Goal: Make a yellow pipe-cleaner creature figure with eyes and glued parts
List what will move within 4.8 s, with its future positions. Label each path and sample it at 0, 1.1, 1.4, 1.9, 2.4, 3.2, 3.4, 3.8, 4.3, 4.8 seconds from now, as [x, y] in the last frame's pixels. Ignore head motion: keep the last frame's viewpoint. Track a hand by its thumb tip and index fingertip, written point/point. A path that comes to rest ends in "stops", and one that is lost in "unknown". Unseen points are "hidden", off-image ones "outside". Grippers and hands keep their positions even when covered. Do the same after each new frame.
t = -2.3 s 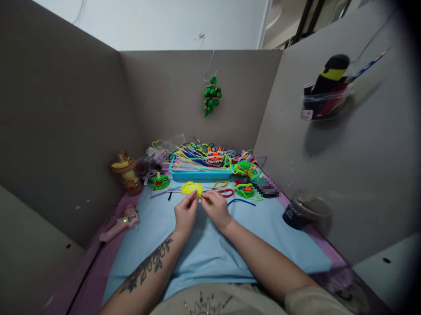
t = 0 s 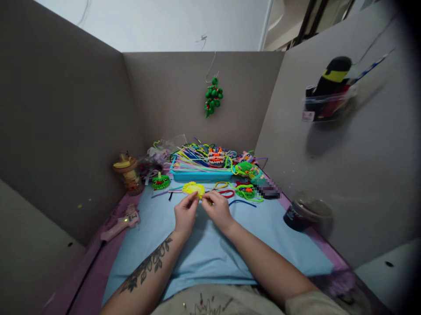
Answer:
yellow pipe-cleaner creature head with eyes: [193, 188] [193, 189] [193, 189] [198, 204] [198, 203] [197, 193] [195, 189] [195, 190] [199, 195] [201, 197]

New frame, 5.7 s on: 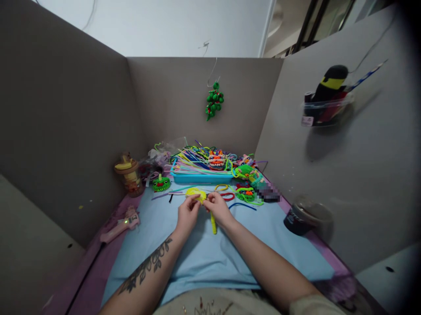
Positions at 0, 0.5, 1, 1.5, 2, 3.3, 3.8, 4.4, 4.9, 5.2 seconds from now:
yellow pipe-cleaner creature head with eyes: [197, 194] [195, 191] [194, 190] [197, 194] [197, 199] [198, 204] [199, 194] [195, 192] stops
left hand: [201, 202]/[201, 196] [198, 199]/[194, 194] [198, 200]/[192, 195] [199, 200]/[193, 197] [198, 200]/[194, 197] [203, 203]/[195, 197] [201, 204]/[194, 194] [192, 196]/[187, 192] [196, 199]/[190, 190] [192, 196]/[186, 186]
right hand: [204, 201]/[209, 199] [203, 202]/[198, 200] [202, 203]/[197, 199] [202, 203]/[198, 202] [204, 203]/[199, 203] [206, 201]/[204, 201] [207, 199]/[202, 199] [204, 202]/[198, 196] [207, 198]/[204, 196] [205, 200]/[202, 195]

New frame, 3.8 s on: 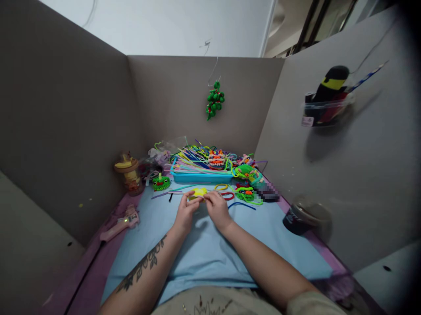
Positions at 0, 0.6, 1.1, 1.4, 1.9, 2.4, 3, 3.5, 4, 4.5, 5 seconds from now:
left hand: [200, 203]/[194, 193] [192, 195]/[187, 191] [196, 198]/[190, 189] [192, 195]/[186, 185] [190, 195]/[188, 181] [192, 197]/[192, 184] [190, 191]/[192, 185] [199, 197]/[186, 184] [198, 195]/[186, 184] [196, 195]/[184, 184] [193, 194]/[186, 184]
right hand: [207, 198]/[202, 199] [204, 201]/[198, 195] [207, 197]/[204, 195] [205, 199]/[202, 194] [208, 198]/[206, 195] [209, 195]/[209, 192] [205, 196]/[207, 195] [203, 198]/[204, 196] stops

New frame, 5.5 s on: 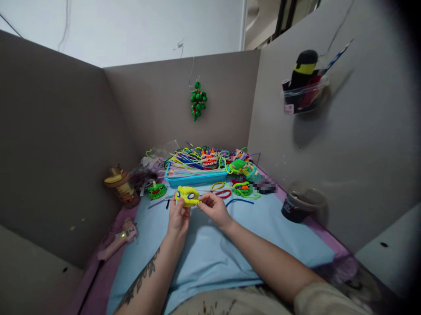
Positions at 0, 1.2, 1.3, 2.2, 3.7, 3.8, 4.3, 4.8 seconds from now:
right hand: [197, 204]/[199, 201] [207, 200]/[203, 200] [207, 200]/[203, 200] [206, 201]/[203, 201] [206, 199]/[203, 202] [206, 200]/[203, 201] [206, 203]/[203, 202] [207, 199]/[204, 200]

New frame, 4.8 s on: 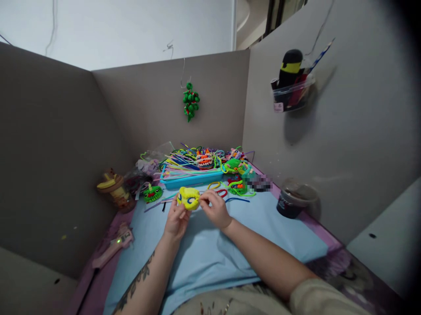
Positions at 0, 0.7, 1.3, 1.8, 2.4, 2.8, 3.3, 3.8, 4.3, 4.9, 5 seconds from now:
right hand: [202, 200]/[199, 201] [200, 201]/[202, 201] [201, 202]/[198, 203] [200, 198]/[199, 199] [199, 198]/[201, 199] [200, 198]/[202, 199] [200, 199]/[200, 198] [200, 197]/[200, 199] [199, 197]/[197, 196] [197, 201]/[197, 191] [195, 206]/[195, 192]

